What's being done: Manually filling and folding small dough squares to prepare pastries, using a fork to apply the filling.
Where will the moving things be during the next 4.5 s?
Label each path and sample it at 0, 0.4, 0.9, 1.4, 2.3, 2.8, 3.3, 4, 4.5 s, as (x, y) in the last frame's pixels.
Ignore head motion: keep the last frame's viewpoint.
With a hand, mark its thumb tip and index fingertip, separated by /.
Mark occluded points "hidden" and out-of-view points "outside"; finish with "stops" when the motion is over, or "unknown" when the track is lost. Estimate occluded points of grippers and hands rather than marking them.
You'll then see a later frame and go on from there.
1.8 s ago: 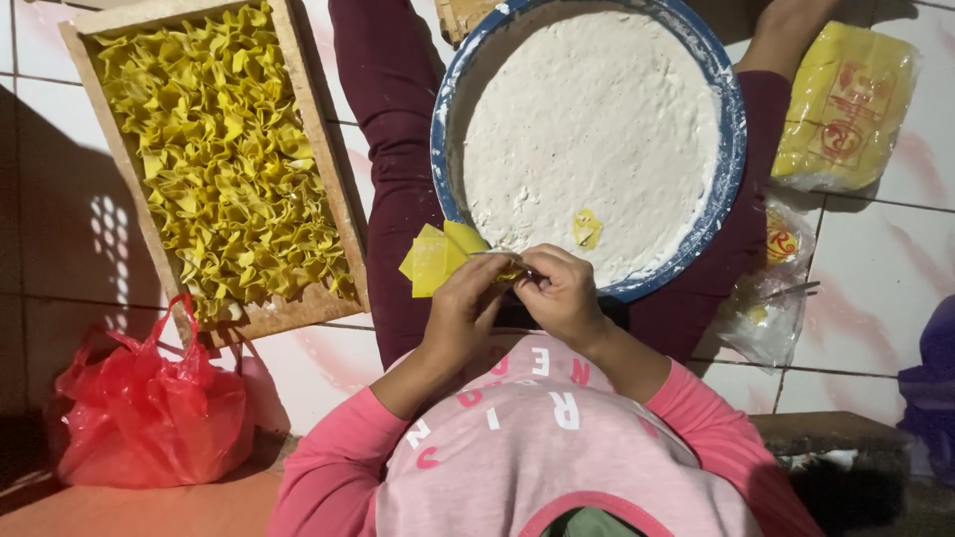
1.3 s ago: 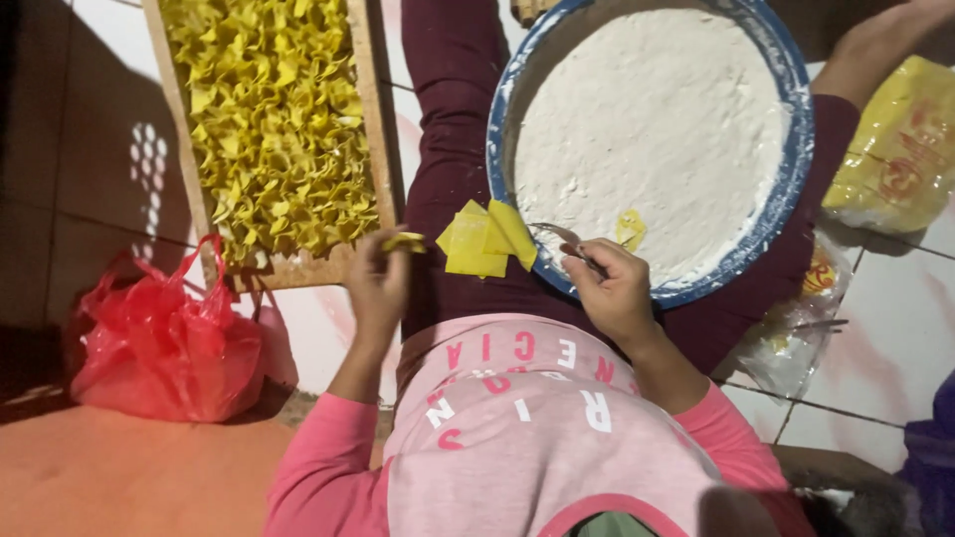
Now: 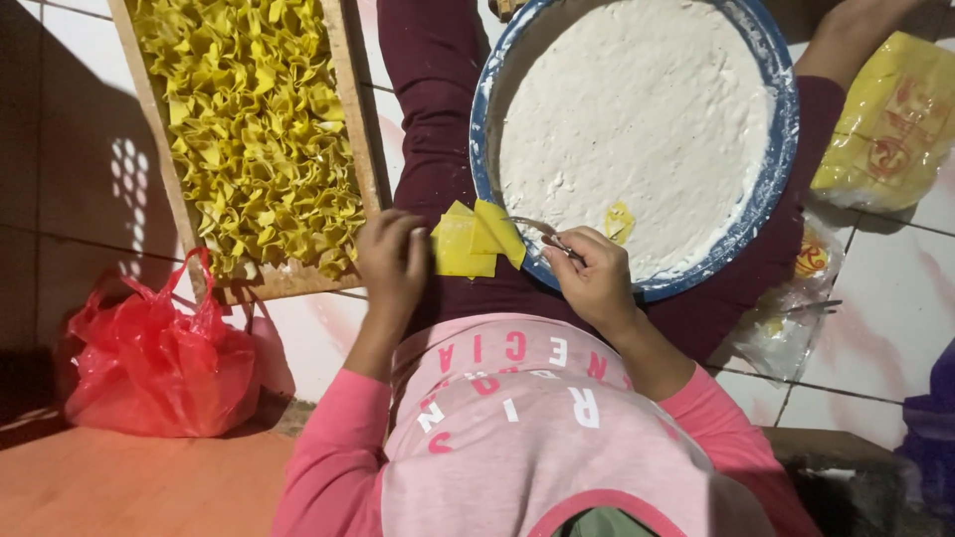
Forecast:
metal fork: (555, 242) (567, 236) (549, 229) (566, 243) (549, 226) (531, 239) (521, 239) (544, 236) (525, 237)
yellow dough wrapper: (501, 233) (504, 232) (475, 237) (446, 225) (458, 223) (453, 218) (492, 225) (497, 246) (495, 225)
left hand: (422, 230)/(422, 224) (480, 222)/(471, 213) (445, 233)/(444, 232) (421, 225)/(423, 200) (431, 219)/(442, 210) (427, 219)/(438, 213) (452, 205)/(470, 202) (469, 209)/(479, 227) (460, 202)/(475, 210)
right hand: (545, 246)/(550, 250) (567, 254)/(569, 240) (578, 250)/(559, 234) (584, 265)/(574, 256) (563, 249)/(559, 238) (546, 257)/(540, 243) (537, 256)/(527, 241) (583, 233)/(564, 227) (553, 248)/(538, 240)

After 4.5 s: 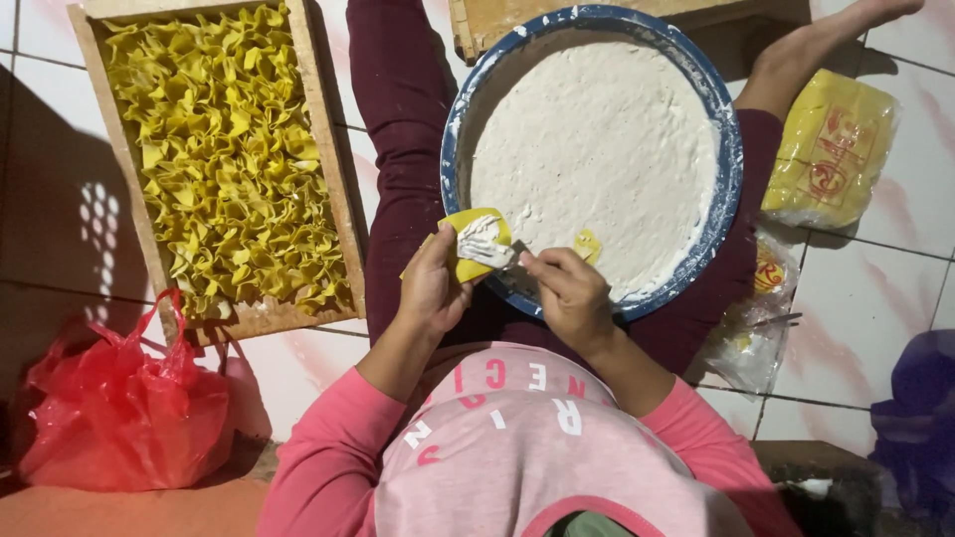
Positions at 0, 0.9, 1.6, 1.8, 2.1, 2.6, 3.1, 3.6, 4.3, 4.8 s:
metal fork: (507, 257) (514, 277) (547, 257) (540, 274) (528, 290) (534, 265) (569, 239) (546, 241) (555, 262) (537, 263)
yellow dough wrapper: (477, 243) (494, 257) (500, 261) (507, 269) (500, 269) (500, 270) (522, 266) (527, 258) (531, 260) (520, 268)
left hand: (445, 227)/(460, 235) (467, 226)/(514, 238) (485, 260)/(504, 243) (496, 268)/(507, 252) (506, 274)/(504, 258) (502, 264)/(505, 250) (508, 265)/(508, 251) (519, 269)/(522, 249) (531, 287)/(541, 270) (519, 281)/(521, 240)
right hand: (534, 266)/(519, 258) (528, 262)/(520, 265) (528, 258)/(534, 262) (519, 269)/(521, 270) (510, 279)/(509, 274) (521, 268)/(523, 261) (544, 252)/(540, 260) (514, 273)/(532, 248) (550, 260)/(544, 264) (539, 272)/(536, 260)

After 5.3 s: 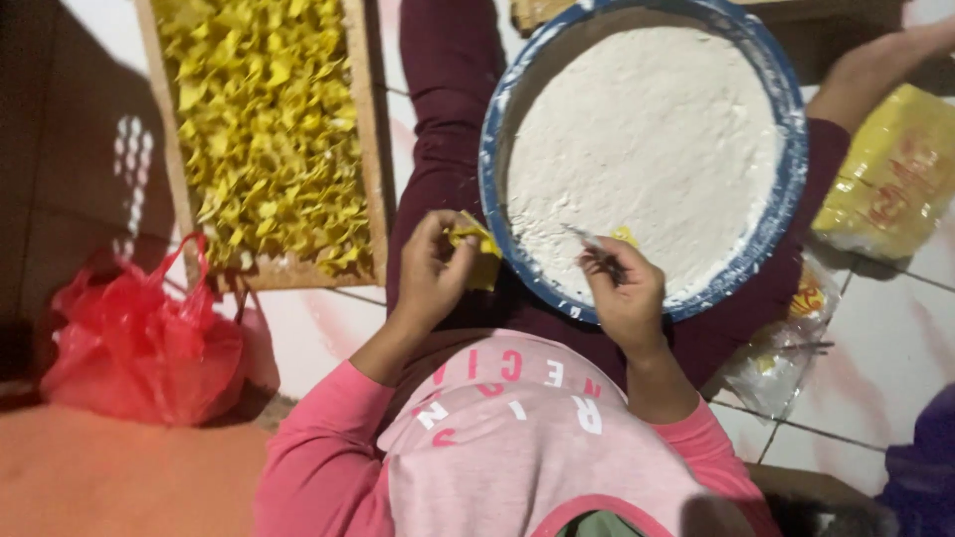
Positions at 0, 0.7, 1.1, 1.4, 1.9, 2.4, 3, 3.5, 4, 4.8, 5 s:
metal fork: (594, 246) (589, 237) (588, 238) (591, 239) (590, 238) (590, 240) (575, 250) (586, 263) (594, 274) (555, 247) (552, 242)
yellow dough wrapper: (467, 236) (279, 264) (290, 256) (299, 240) (308, 245) (308, 245) hidden hidden hidden hidden hidden
yellow dough wrapper: hidden (467, 248) (467, 248) (467, 248) (467, 248) (467, 248) (467, 248) (473, 238) (471, 231) (501, 240) (504, 242)
left hand: (474, 242)/(469, 233) (290, 270)/(284, 277) (313, 259)/(304, 259) (325, 247)/(319, 242) (335, 263)/(317, 262) (333, 254)/(325, 252) (462, 267)/(467, 259) (495, 266)/(490, 271) (466, 248)/(468, 249) (505, 250)/(510, 251) (514, 254)/(517, 255)
right hand: (584, 260)/(583, 244) (575, 248)/(570, 242) (574, 249)/(570, 242) (574, 249)/(571, 243) (579, 250)/(574, 244) (576, 251)/(572, 245) (585, 265)/(580, 256) (599, 275)/(590, 273) (613, 292)/(605, 290) (535, 263)/(546, 262) (522, 266)/(544, 248)

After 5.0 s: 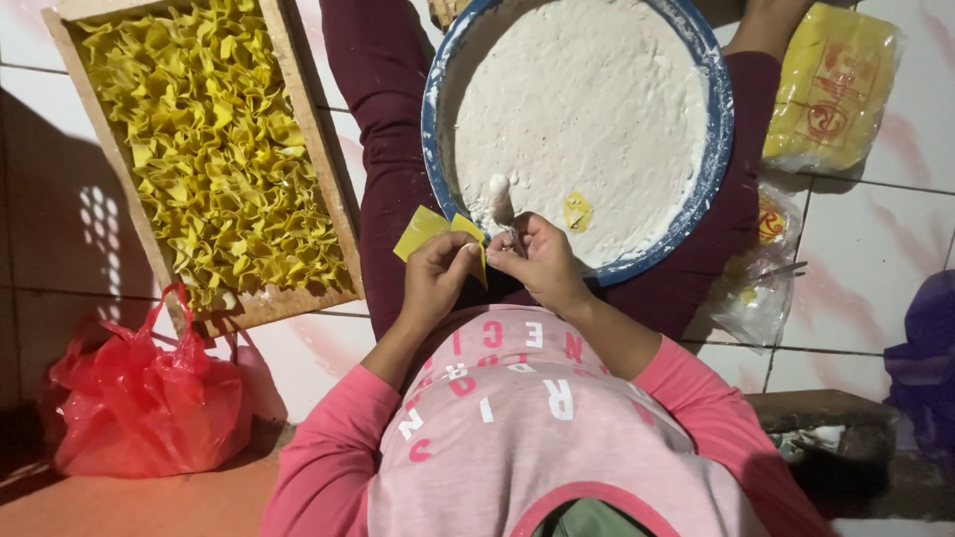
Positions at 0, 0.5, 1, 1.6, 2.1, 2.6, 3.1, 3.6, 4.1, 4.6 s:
metal fork: (512, 228) (511, 229) (511, 227) (509, 223) (506, 226) (501, 234) (495, 239) (497, 245) (512, 237) (515, 239)
yellow dough wrapper: (469, 236) (470, 238) (466, 235) (466, 234) (378, 230) (411, 217) (461, 230) (469, 243) (462, 228) (450, 221)
left hand: (476, 247)/(479, 247) (479, 250)/(477, 250) (480, 257)/(482, 249) (476, 256)/(480, 248) (356, 245)/(353, 238) (378, 222)/(388, 211) (412, 221)/(431, 220) (447, 217)/(452, 254) (433, 203)/(443, 234) (409, 195)/(437, 212)
right hand: (486, 258)/(505, 236) (486, 252)/(502, 232) (487, 251)/(502, 235) (477, 259)/(498, 230) (494, 248)/(502, 229) (509, 248)/(505, 241) (513, 247)/(499, 235) (525, 252)/(519, 246) (539, 245)/(534, 241) (547, 250)/(539, 249)

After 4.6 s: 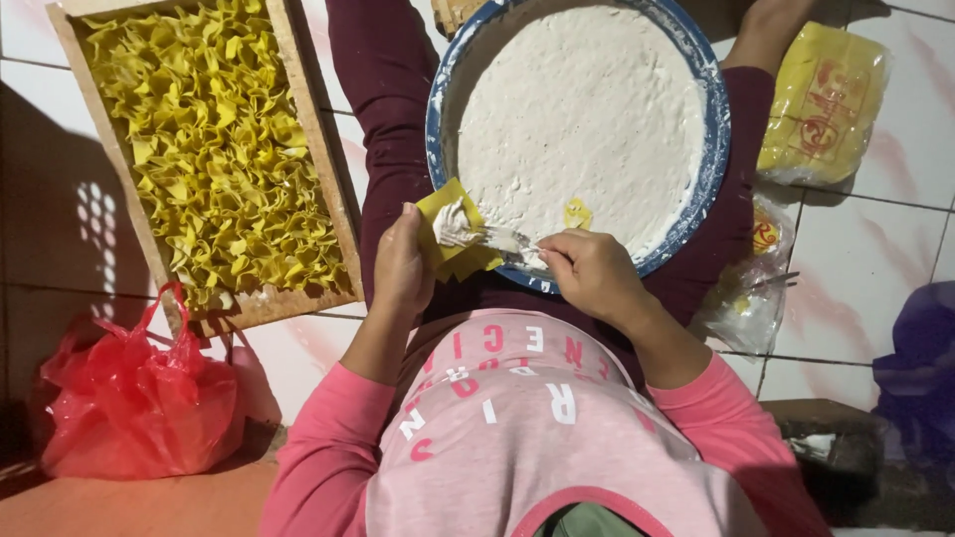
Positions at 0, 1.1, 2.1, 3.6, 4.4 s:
metal fork: (515, 243) (501, 247) (506, 250) (532, 220) (551, 220)
yellow dough wrapper: (451, 225) (483, 247) (488, 253) (510, 232) (497, 232)
left hand: (410, 199)/(438, 216) (464, 210)/(491, 235) (491, 249)/(494, 231) (503, 244)/(507, 222) (495, 235)/(491, 222)
right hand: (547, 255)/(538, 254) (499, 244)/(508, 241) (506, 245)/(505, 252) (507, 250)/(521, 235) (529, 246)/(542, 243)

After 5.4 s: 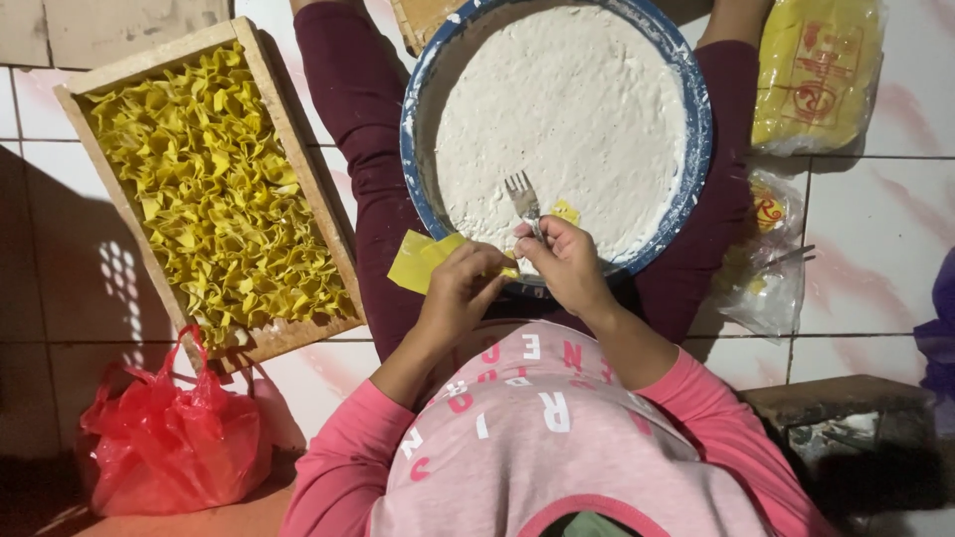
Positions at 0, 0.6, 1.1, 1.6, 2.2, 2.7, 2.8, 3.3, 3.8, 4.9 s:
metal fork: (533, 218) (577, 239) (576, 236) (572, 235) (569, 240) (570, 240) (570, 240) (571, 240) (557, 243) (565, 262)
yellow dough wrapper: (504, 268) (362, 266) (265, 322) (270, 311) hidden hidden hidden hidden hidden hidden
yellow dough wrapper: (448, 249) (448, 249) (448, 249) (448, 249) (448, 249) (448, 249) (448, 249) (448, 249) (448, 249) (421, 270)
left hand: (510, 280)/(513, 266) (367, 274)/(363, 268) (290, 334)/(283, 336) (298, 321)/(292, 322) (309, 316)/(299, 316) (339, 312)/(335, 312) (336, 307)/(333, 305) (325, 315)/(324, 316) (373, 286)/(373, 279) (384, 251)/(394, 251)
right hand: (517, 241)/(516, 236) (557, 255)/(559, 239) (558, 252)/(559, 237) (556, 251)/(556, 238) (553, 253)/(553, 239) (555, 252)/(554, 240) (555, 254)/(555, 241) (557, 252)/(556, 241) (556, 256)/(542, 254) (592, 265)/(571, 265)

